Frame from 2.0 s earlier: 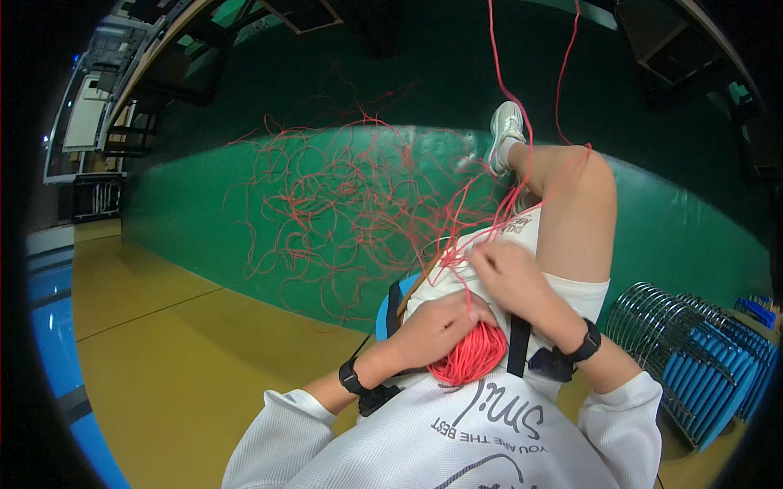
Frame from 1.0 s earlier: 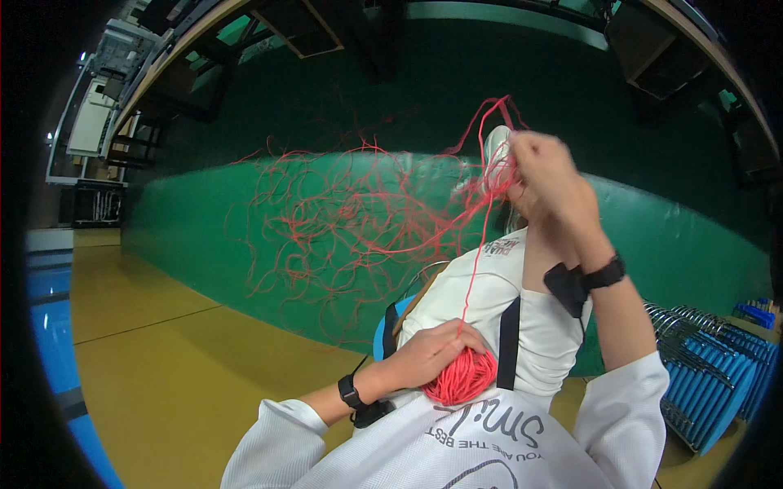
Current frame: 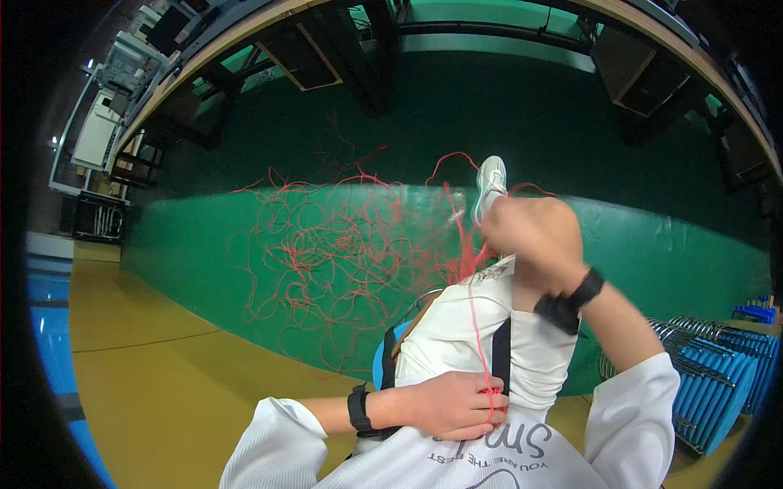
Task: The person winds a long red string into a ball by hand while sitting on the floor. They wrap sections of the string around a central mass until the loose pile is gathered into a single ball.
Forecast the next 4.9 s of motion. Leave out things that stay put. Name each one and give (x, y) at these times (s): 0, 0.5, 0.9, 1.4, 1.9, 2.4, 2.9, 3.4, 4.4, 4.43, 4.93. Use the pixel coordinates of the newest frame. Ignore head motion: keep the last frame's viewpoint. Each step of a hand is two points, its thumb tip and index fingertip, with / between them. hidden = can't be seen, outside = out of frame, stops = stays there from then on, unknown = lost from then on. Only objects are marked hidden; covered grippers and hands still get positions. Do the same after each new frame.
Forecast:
ball of red string with a long tangled tail: (477, 410) (479, 415) (471, 404) (474, 400) (467, 396) (458, 397) (449, 381) (451, 361) (462, 367) stops
left hand: (490, 421)/(505, 413) (487, 431)/(505, 421) (484, 406)/(496, 401) (484, 401)/(497, 377) (480, 405)/(469, 365) (464, 407)/(456, 360) (457, 394)/(443, 340) (456, 374)/(454, 323) (456, 398)/(476, 328) (456, 399)/(477, 331) (450, 355)/(453, 327)
right hand: (498, 214)/(500, 217) (499, 233)/(509, 226) (530, 110)/(527, 117) (485, 353)/(485, 362) (473, 372)/(473, 343) (466, 370)/(459, 362) (472, 332)/(461, 340) (474, 302)/(461, 312) (472, 333)/(453, 322) (472, 335)/(453, 324) (459, 381)/(465, 331)

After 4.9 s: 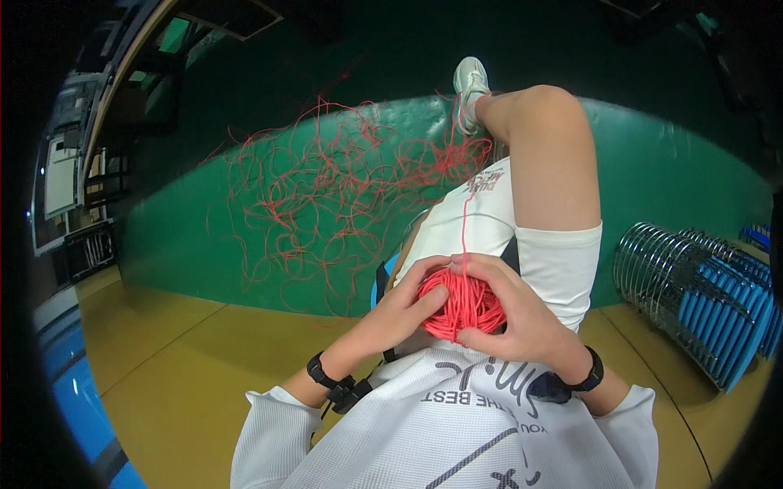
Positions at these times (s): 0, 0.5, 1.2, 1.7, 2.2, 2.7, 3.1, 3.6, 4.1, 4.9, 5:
ball of red string with a long tangled tail: (461, 304) (471, 276) (477, 291) (484, 295) (479, 302) (482, 299) (496, 293) (494, 305) (487, 308) stops
left hand: (449, 296)/(448, 258) (476, 315)/(464, 234) (474, 296)/(474, 245) (488, 297)/(485, 245) (478, 296)/(489, 264) (478, 292)/(469, 282) (485, 261)/(485, 265) (485, 286)/(475, 257) (466, 287)/(482, 266) (486, 290)/(499, 253) (483, 286)/(496, 251)
right hand: (464, 330)/(462, 266) (475, 301)/(494, 232) (478, 335)/(494, 270) (480, 348)/(508, 252) (476, 346)/(492, 267) (483, 346)/(493, 306) (497, 333)/(507, 314) (497, 341)/(512, 323) (472, 353)/(494, 274) (472, 347)/(477, 286) (473, 347)/(477, 286)

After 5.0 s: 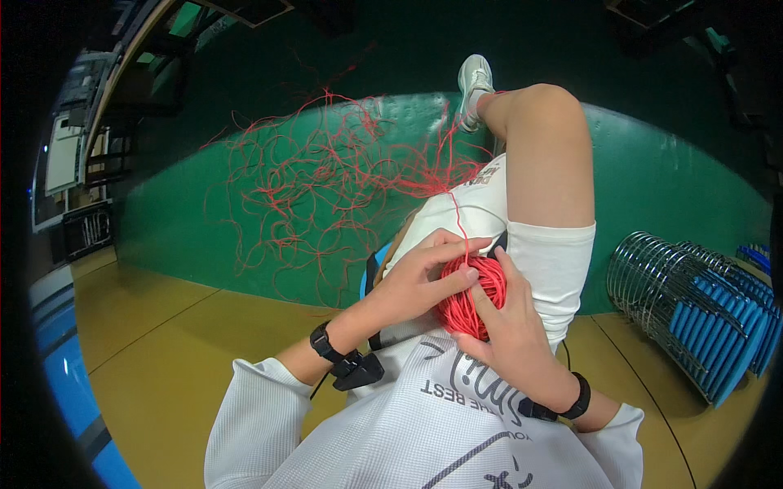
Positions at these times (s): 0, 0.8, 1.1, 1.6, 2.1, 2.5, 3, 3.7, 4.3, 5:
ball of red string with a long tangled tail: (472, 296) (473, 294) (474, 304) (472, 303) (464, 287) (475, 289) (477, 302) (468, 270) (466, 269) (478, 293)
left hand: (472, 276)/(486, 241) (455, 264)/(475, 249) (460, 259)/(472, 256) (454, 254)/(473, 257) (445, 240)/(468, 239) (449, 267)/(469, 250) (465, 286)/(479, 252) (474, 238)/(497, 221) (474, 266)/(485, 227) (477, 295)/(494, 245)
right hand: (460, 338)/(466, 275) (460, 338)/(479, 268) (467, 348)/(477, 293) (472, 348)/(472, 300) (470, 332)/(464, 290) (494, 321)/(485, 295) (473, 344)/(488, 263) (468, 315)/(475, 278) (456, 311)/(491, 231) (481, 338)/(490, 292)

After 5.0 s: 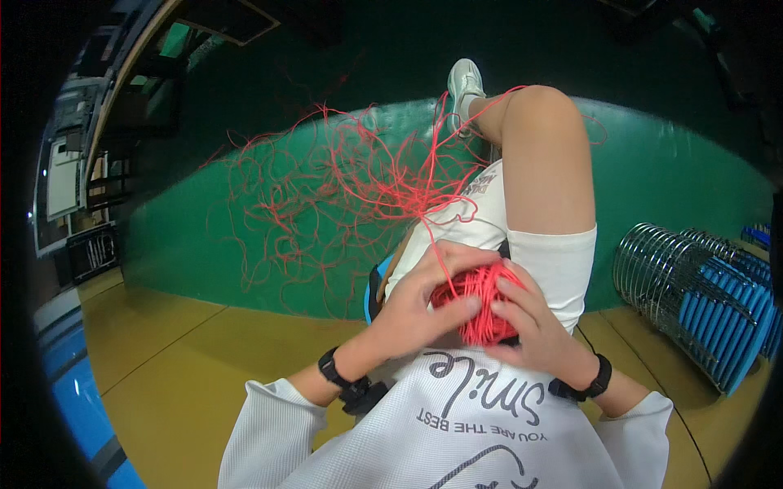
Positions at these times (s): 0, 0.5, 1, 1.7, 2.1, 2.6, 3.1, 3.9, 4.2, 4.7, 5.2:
ball of red string with a long tangled tail: (480, 304) (477, 300) (470, 320) (482, 328) (470, 325) (466, 296) (468, 321) (478, 346) (472, 344) (462, 343) (460, 344)
left hand: (478, 308)/(492, 256) (479, 295)/(483, 258) (480, 290)/(483, 273) (505, 337)/(494, 276) (481, 307)/(492, 274) (473, 278)/(479, 256) (476, 328)/(483, 291) (489, 342)/(492, 318) (490, 341)/(485, 292) (469, 322)/(469, 310) (451, 321)/(442, 292)
right hand: (486, 347)/(491, 303) (474, 342)/(493, 259) (470, 362)/(484, 296) (472, 364)/(494, 287) (467, 353)/(477, 288) (465, 339)/(473, 264) (479, 339)/(497, 302) (464, 283)/(463, 270) (458, 292)/(453, 277) (469, 288)/(456, 278) (457, 298)/(455, 287)

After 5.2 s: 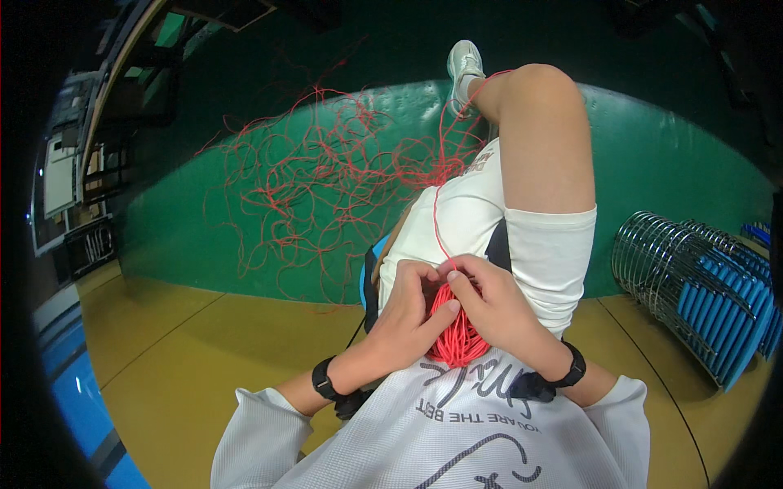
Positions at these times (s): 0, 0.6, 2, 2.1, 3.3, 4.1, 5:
ball of red string with a long tangled tail: (456, 325) (444, 295) (463, 263) (465, 263) (453, 230) (451, 224) (442, 284)
left hand: (447, 302)/(438, 271) (449, 293)/(447, 253) (449, 256)/(450, 218) (451, 257)/(450, 218) (409, 194)/(449, 189) (403, 176)/(438, 175) (458, 309)/(440, 258)
right hand: (453, 277)/(452, 267) (453, 259)/(447, 257) (501, 272)/(497, 245) (500, 274)/(496, 246) (474, 281)/(502, 225) (466, 267)/(491, 251) (463, 332)/(481, 308)

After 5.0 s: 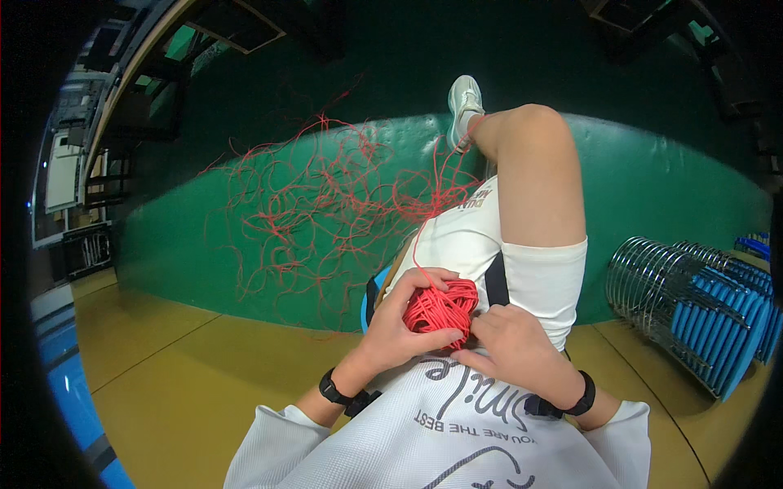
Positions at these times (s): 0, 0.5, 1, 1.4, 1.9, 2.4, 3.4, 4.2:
ball of red string with a long tangled tail: (442, 313) (437, 310) (439, 308) (444, 306) (448, 328) (441, 318) (441, 307) (418, 293)
left hand: (458, 335)/(441, 289) (454, 329)/(431, 286) (442, 297)/(424, 283) (442, 287)/(427, 280) (442, 312)/(437, 310) (441, 302)/(445, 300) (443, 295)/(428, 297) (385, 255)/(390, 273)
right hand: (462, 358)/(478, 335) (455, 348)/(470, 327) (448, 345)/(462, 331) (450, 343)/(470, 334) (456, 368)/(475, 355) (453, 358)/(472, 344) (465, 323)/(469, 317) (457, 318)/(461, 297)

